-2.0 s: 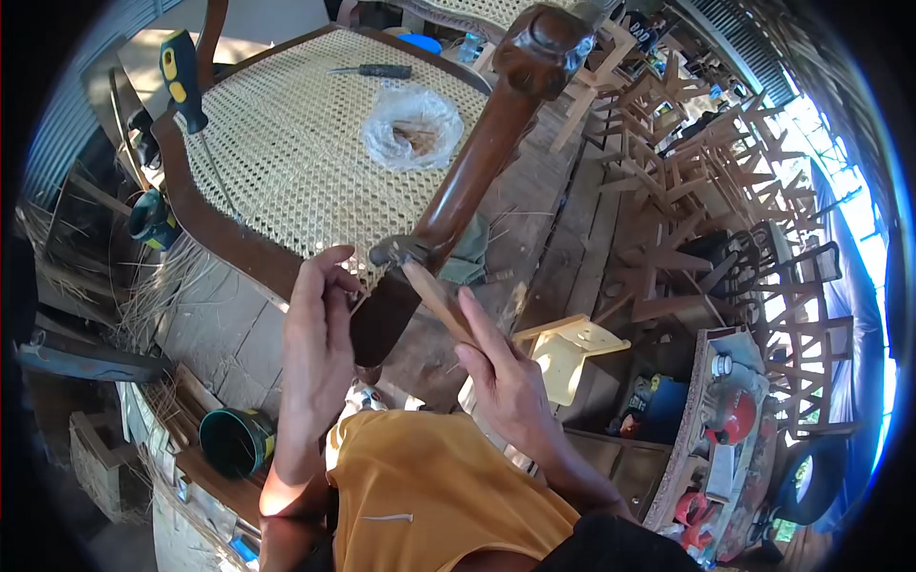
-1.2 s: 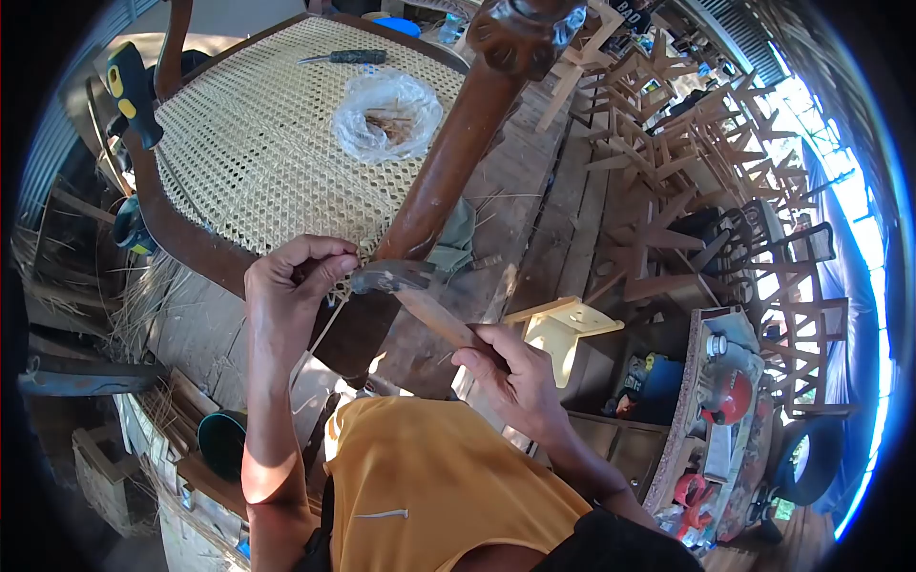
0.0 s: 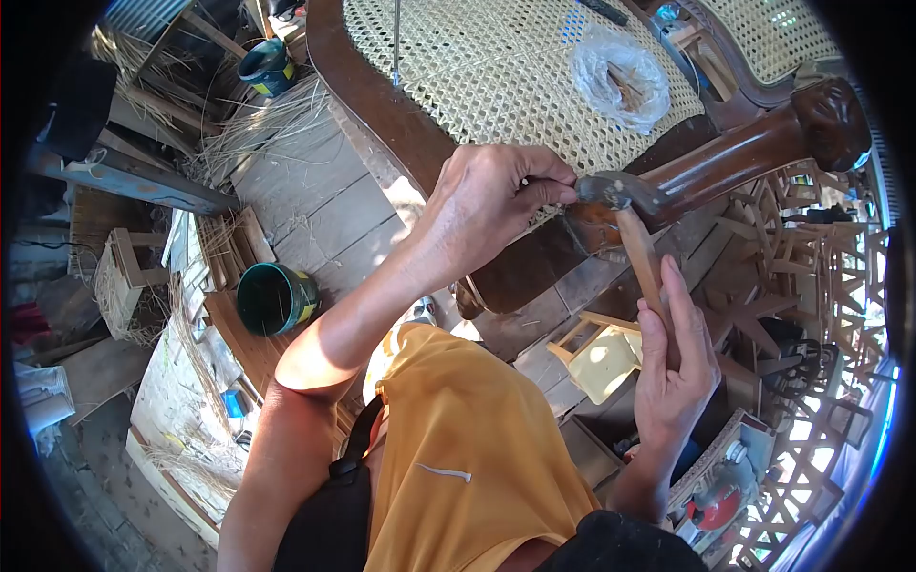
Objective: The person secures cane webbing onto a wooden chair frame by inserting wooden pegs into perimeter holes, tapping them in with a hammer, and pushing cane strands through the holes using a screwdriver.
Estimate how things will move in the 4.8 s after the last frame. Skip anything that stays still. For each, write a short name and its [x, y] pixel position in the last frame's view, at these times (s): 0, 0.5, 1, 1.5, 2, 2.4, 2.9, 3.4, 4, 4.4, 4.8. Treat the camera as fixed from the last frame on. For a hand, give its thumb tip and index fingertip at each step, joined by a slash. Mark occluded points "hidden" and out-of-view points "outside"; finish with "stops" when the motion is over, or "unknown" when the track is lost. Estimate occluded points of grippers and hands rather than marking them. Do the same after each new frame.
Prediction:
claw hammer with wooden handle: [637, 243] [692, 211] [686, 221] [675, 236] [687, 251] [594, 149] [596, 166] stops
left hand: [562, 190]/[564, 178] [563, 194]/[568, 185] [562, 193]/[564, 185] [562, 196]/[561, 186] [491, 127]/[524, 116] [543, 224]/[533, 199] [437, 223]/[446, 211] [429, 251]/[435, 236] [505, 242]/[508, 237] [623, 327]/[630, 304] [619, 302]/[618, 286]
right hand: [657, 312]/[667, 266] [698, 290]/[710, 232] [695, 294]/[709, 241] [689, 305]/[703, 252] [690, 277]/[694, 252] [649, 193]/[636, 158] [648, 84]/[645, 80] [636, 82]/[636, 75] [701, 103]/[697, 91] [629, 324]/[630, 307] [646, 315]/[661, 297]

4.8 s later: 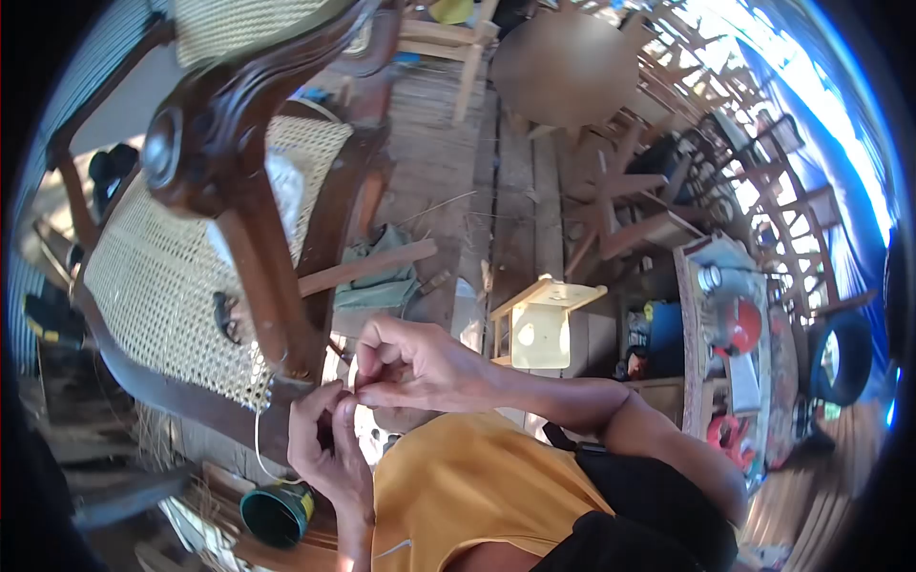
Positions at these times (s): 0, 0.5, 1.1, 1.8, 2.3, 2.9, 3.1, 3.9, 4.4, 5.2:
loose cane strand: [259, 452] [259, 452] [259, 452] [259, 452] [259, 452] [259, 452] [259, 452] [259, 452] [259, 452] [265, 515]
small wooden peg: [352, 393] [381, 388] [390, 387] [426, 389] [449, 389] [402, 415] [383, 428] [306, 411] [287, 420] [258, 386]
left hand: [350, 398]/[336, 391] [390, 411]/[370, 384] [376, 397]/[381, 380] [438, 419]/[428, 392] [452, 400]/[436, 376] [407, 425]/[395, 419] [391, 435]/[381, 438] [313, 421]/[300, 421] [292, 429]/[280, 426] [246, 419]/[240, 419]
right hand: [364, 396]/[368, 369] [393, 394]/[417, 370] [404, 402]/[414, 381] [446, 409]/[453, 392] [460, 374]/[461, 361] [408, 414]/[393, 409] [391, 424]/[376, 422] [312, 407]/[305, 402] [287, 417]/[288, 410] [251, 381]/[242, 363]

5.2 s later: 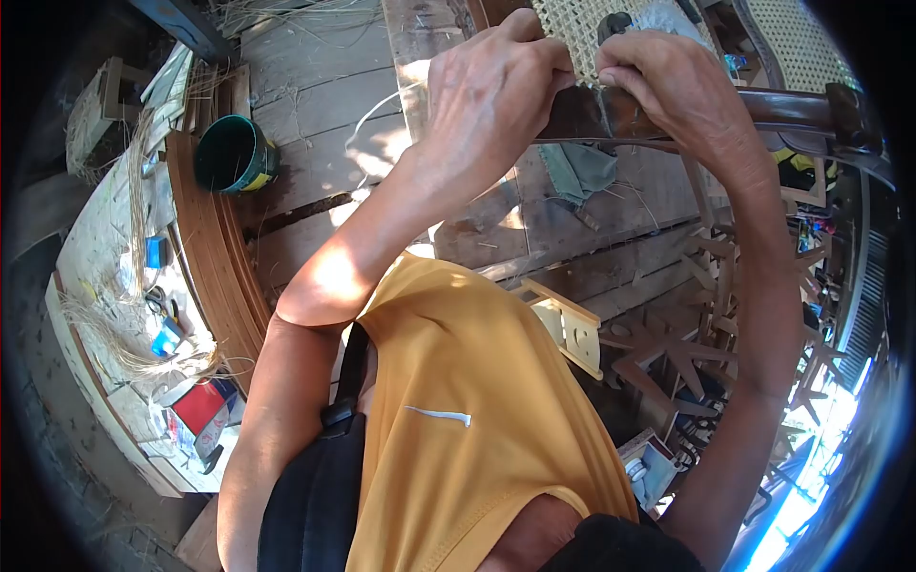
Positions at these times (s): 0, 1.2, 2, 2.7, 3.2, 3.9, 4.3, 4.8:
claw hammer with wooden handle: [615, 26] [615, 26] [615, 26] [615, 26] [615, 26] [688, 144] [697, 144] [691, 200]
loose cane strand: [384, 102] [369, 117] [410, 124] [419, 177] [424, 205] [429, 204] hidden hidden
left hand: [567, 63]/[558, 54] [542, 65]/[546, 58] [562, 61]/[558, 56] [544, 74]/[554, 62] [524, 68]/[527, 51] [559, 77]/[554, 64] [563, 83]/[559, 74] [561, 86]/[558, 78]
right hand: [609, 71]/[623, 60] [597, 79]/[601, 67] [607, 90]/[604, 81] [578, 103]/[586, 106] [565, 100]/[577, 105] [677, 174]/[697, 167] [682, 180]/[694, 165] [646, 282]/[670, 254]

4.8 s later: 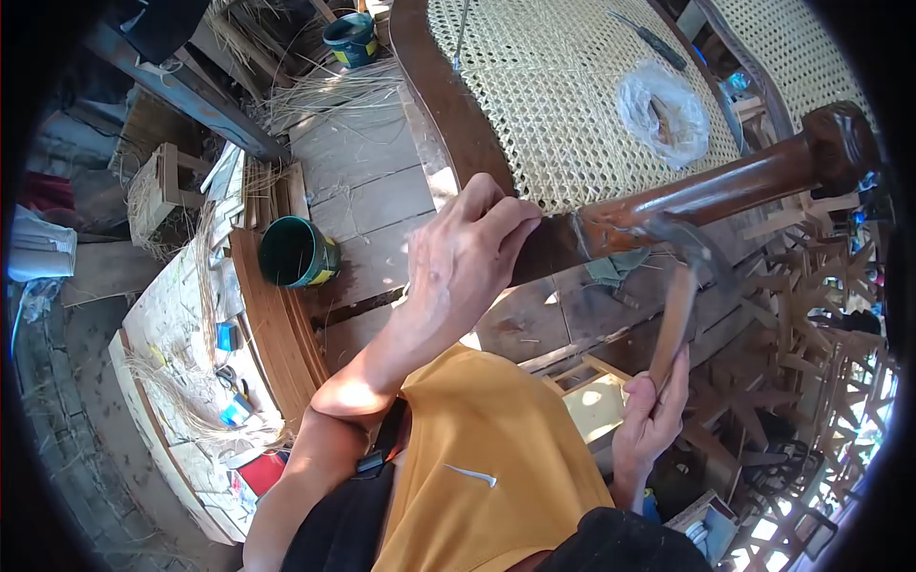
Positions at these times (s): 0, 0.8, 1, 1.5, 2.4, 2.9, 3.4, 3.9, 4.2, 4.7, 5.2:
claw hammer with wooden handle: [677, 300] [622, 276] [607, 267] [610, 267] [599, 282] [681, 359] [671, 255] [652, 214] [619, 169] [632, 185] [632, 185]
loose cane strand: hidden hidden hidden hidden hidden hidden [417, 241] [414, 249] [415, 253] [447, 235] [447, 235]
left hand: [530, 223]/[526, 217] [530, 227]/[529, 218] [532, 225]/[531, 215] [533, 227]/[529, 216] [532, 227]/[531, 215] [554, 218]/[556, 200] [560, 211]/[566, 206] [556, 209]/[558, 206] [554, 208]/[557, 203] [411, 162]/[411, 163] [381, 220]/[375, 219]
right hand: [648, 380]/[672, 349] [612, 370]/[638, 325] [603, 374]/[623, 330] [593, 364]/[623, 321] [590, 367]/[620, 332] [621, 399]/[672, 382] [661, 327]/[681, 292] [679, 266]/[670, 232] [668, 235]/[667, 216] [664, 112]/[664, 102] [663, 108]/[662, 106]

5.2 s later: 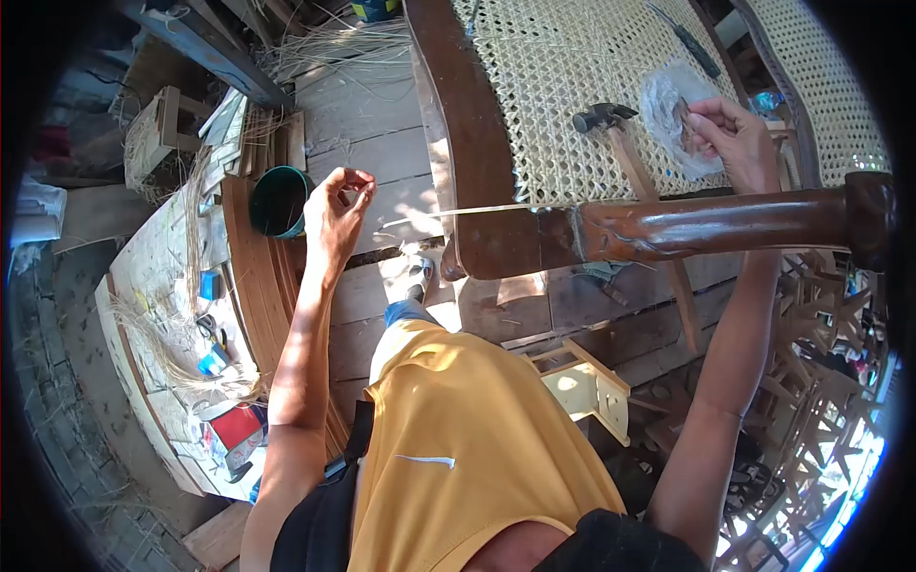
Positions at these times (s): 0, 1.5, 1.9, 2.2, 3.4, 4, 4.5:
loose cane strand: [451, 212] [451, 212] [451, 212] [451, 212] [451, 212] [405, 198] hidden
small wooden peg: [684, 106] [697, 298] [619, 336] [601, 319] [553, 236] [551, 208] [548, 209]
left hand: [371, 184]/[365, 182] [587, 339]/[604, 313] [595, 353]/[616, 317] [586, 335]/[604, 303] [540, 256]/[538, 227] [520, 217]/[517, 204] [505, 221]/[517, 200]
right hand: [690, 114]/[689, 110] [712, 294]/[720, 275] [622, 334]/[658, 322] [604, 321]/[636, 305] [579, 245]/[584, 235] [570, 197]/[581, 192] [578, 214]/[566, 208]

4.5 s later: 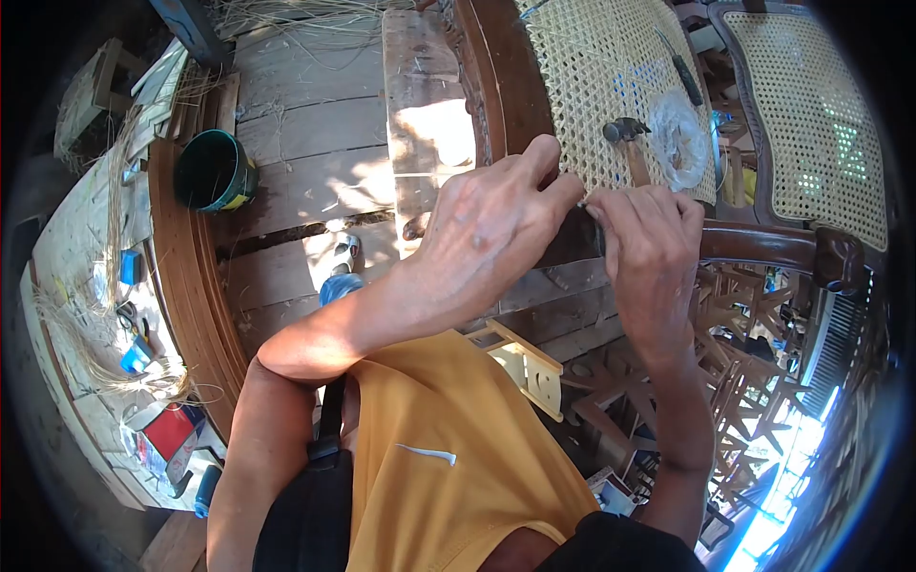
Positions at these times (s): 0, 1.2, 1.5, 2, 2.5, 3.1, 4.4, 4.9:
claw hammer with wooden handle: [635, 163] [620, 182] [634, 303] [592, 291] [600, 272] [609, 276] [658, 287] [653, 256]
left hand: [547, 210]/[566, 193] [561, 208]/[563, 198] [559, 208]/[562, 198] [559, 207]/[563, 198] [565, 209]/[560, 200] [560, 208]/[561, 197] [609, 196]/[610, 185] [608, 196]/[605, 188]
right hand: [610, 213]/[604, 207] [643, 273]/[662, 253] [602, 351]/[595, 335] [567, 374]/[599, 337] [578, 367]/[619, 328] [587, 363]/[637, 332] [623, 377]/[644, 348] [669, 353]/[695, 313]

